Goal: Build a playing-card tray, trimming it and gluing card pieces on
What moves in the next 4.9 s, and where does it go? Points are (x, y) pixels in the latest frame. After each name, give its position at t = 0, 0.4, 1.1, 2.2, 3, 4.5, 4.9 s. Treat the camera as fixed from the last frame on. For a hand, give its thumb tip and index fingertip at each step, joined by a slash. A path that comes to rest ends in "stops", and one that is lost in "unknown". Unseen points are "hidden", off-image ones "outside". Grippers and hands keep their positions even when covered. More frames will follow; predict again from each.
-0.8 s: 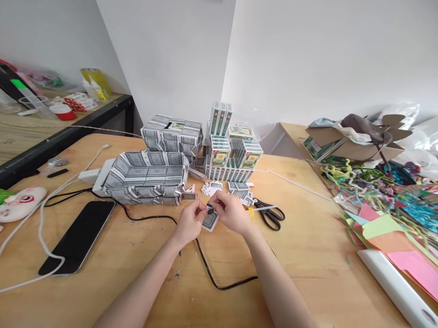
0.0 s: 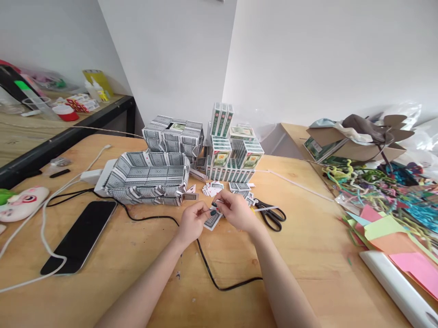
yellow hot glue gun: (252, 213) (252, 213) (252, 213) (252, 213) (241, 216) (241, 198) (243, 201)
folded playing card: (213, 219) (219, 213) (230, 201) (236, 198) stops
folded playing card: (190, 196) (190, 196) (190, 196) (217, 201) (211, 206) (211, 205) (208, 203)
left hand: (213, 211)/(206, 218) (215, 210)/(215, 212) (195, 205)/(199, 216) (208, 209)/(210, 209) (203, 204)/(206, 199) (201, 203)/(203, 202) (197, 202)/(200, 202)
right hand: (221, 206)/(216, 206) (230, 200)/(226, 199) (228, 191)/(225, 191) (221, 217)/(214, 216) (239, 226)/(251, 222) (241, 210)/(245, 213) (245, 212)/(246, 215)

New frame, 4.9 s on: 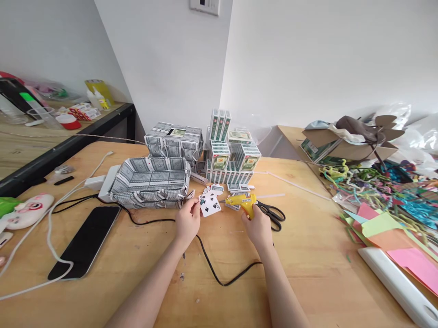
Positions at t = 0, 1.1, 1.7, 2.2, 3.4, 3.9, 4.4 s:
yellow hot glue gun: (243, 201) (252, 226) stops
folded playing card: (209, 205) (203, 199) (210, 205) (213, 206) (212, 213) (214, 222) (214, 224)
small cut card piece: hidden (221, 186) (221, 199) (221, 199) (218, 207) hidden hidden
left hand: (198, 204)/(201, 204) (192, 202)/(195, 200) (200, 204)/(203, 203) (201, 205)/(204, 205) (210, 205)/(209, 203) (216, 213)/(217, 212) (216, 215)/(212, 220)
right hand: (245, 213)/(247, 216) (225, 181)/(223, 183) (225, 196)/(224, 201) (228, 194)/(228, 205) (222, 199)/(218, 205) (221, 203)/(217, 208) (219, 206)/(214, 210)

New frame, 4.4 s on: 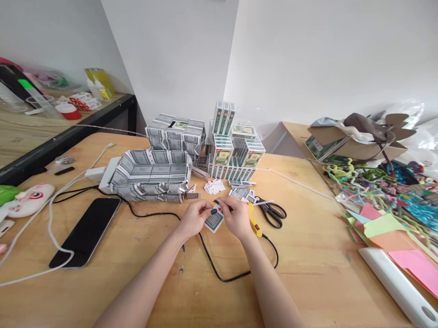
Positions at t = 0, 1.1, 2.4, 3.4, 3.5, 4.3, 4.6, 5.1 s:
yellow hot glue gun: (254, 222) (254, 222) (254, 222) (254, 222) (254, 222) (254, 222) (242, 210) (244, 194)
folded playing card: (214, 220) (221, 225) (233, 205) (238, 194) stops
folded playing card: (192, 195) (192, 195) (192, 195) (190, 196) (192, 195) (212, 203) (214, 202) (210, 200)
small cut card piece: hidden (225, 207) (240, 195) hidden hidden hidden hidden hidden
left hand: (217, 211)/(213, 215) (223, 215)/(213, 225) (215, 204)/(216, 216) (213, 214)/(201, 228) (213, 214)/(202, 228) (205, 202)/(209, 199) (206, 201)/(210, 196) (201, 198)/(203, 197)
right hand: (220, 201)/(214, 205) (227, 198)/(223, 206) (244, 187)/(242, 196) (200, 194)/(200, 196) (202, 193)/(201, 195) (229, 213)/(228, 216) (242, 219)/(252, 218) (241, 202)/(249, 206)

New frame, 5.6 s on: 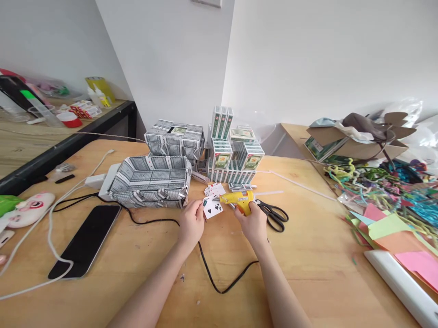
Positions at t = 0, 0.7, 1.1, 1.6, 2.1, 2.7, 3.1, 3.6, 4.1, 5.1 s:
yellow hot glue gun: (239, 200) (243, 198) (239, 214) (243, 219) stops
folded playing card: (212, 207) (210, 206) (202, 198) (200, 197) (202, 197) (202, 197) (203, 199) (210, 205) (213, 208) (215, 218)
small cut card piece: hidden hidden hidden hidden hidden (219, 187) (222, 191) (217, 201) (219, 202) (220, 209)
left hand: (201, 205)/(206, 206) (198, 204)/(203, 205) (191, 199)/(195, 202) (191, 199)/(194, 203) (192, 199)/(195, 203) (193, 200)/(195, 203) (192, 200)/(196, 204) (198, 204)/(201, 208) (200, 205)/(206, 208) (215, 210)/(213, 205)
right hand: (237, 207)/(245, 214) (242, 207)/(250, 215) (241, 220)/(250, 218) (223, 193)/(218, 190) (225, 190)/(219, 189) (227, 186)/(224, 187) (225, 192)/(225, 194) (224, 201)/(223, 204) (226, 202)/(221, 203) (226, 203)/(224, 209)

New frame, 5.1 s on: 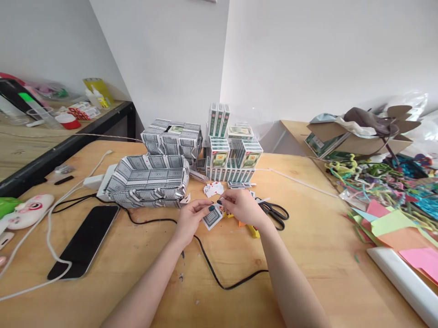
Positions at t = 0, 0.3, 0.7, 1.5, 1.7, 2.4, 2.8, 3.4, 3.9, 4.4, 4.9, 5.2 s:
yellow hot glue gun: (252, 230) (252, 230) (252, 230) (252, 230) (252, 230) (252, 230) (252, 230) (252, 230) (252, 230) (236, 213) (239, 207) (243, 202)
folded playing card: (212, 217) (215, 217) (213, 214) (213, 216) (213, 216) (213, 212) (235, 193) (238, 196) (238, 196) (238, 196) (238, 196) hidden
folded playing card: hidden hidden hidden hidden hidden hidden hidden (186, 206) (196, 194) (205, 195) (200, 196) (206, 202)
left hand: (213, 209)/(211, 204) (214, 211)/(214, 208) (211, 211)/(209, 214) (213, 210)/(208, 216) (212, 210)/(207, 217) (211, 210)/(205, 217) (200, 204)/(202, 203) (170, 201)/(182, 202) (188, 199)/(183, 194) (199, 202)/(200, 204) (192, 200)/(195, 204) (195, 202)/(199, 209)
right hand: (224, 202)/(222, 208) (222, 202)/(218, 210) (219, 204)/(213, 211) (220, 204)/(214, 210) (219, 205)/(213, 211) (220, 201)/(217, 207) (245, 182)/(241, 186) (203, 204)/(202, 197) (197, 205)/(195, 206) (231, 208)/(240, 209) (239, 212)/(243, 215) (238, 207)/(245, 204)

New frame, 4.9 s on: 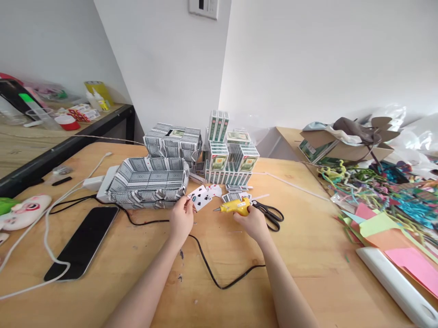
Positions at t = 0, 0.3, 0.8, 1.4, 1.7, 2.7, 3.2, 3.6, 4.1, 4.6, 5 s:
yellow hot glue gun: (237, 208) (241, 203) (239, 203) (241, 201) (241, 202) (237, 219) stops
folded playing card: (200, 198) (206, 204) (212, 208) (211, 208) (207, 206) (204, 201) (206, 201) (210, 205) (212, 206) (214, 208) (210, 214)
small cut card piece: hidden hidden hidden hidden hidden (216, 190) (223, 191) (220, 200) (217, 199) hidden hidden
left hand: (192, 201)/(195, 205) (195, 204)/(198, 210) (201, 207)/(204, 213) (199, 207)/(203, 210) (196, 204)/(200, 209) (192, 202)/(196, 202) (195, 203)/(199, 202) (199, 205)/(202, 204) (200, 206)/(203, 205) (204, 210)/(207, 204) (209, 207)/(207, 201)
right hand: (237, 214)/(241, 216) (236, 208)/(243, 206) (237, 211)/(242, 210) (240, 210)/(245, 209) (240, 212)/(245, 212) (221, 194)/(219, 191) (228, 191)/(229, 193) (224, 196)/(229, 201) (222, 197)/(226, 201) (223, 198)/(225, 202) (220, 201)/(222, 208)

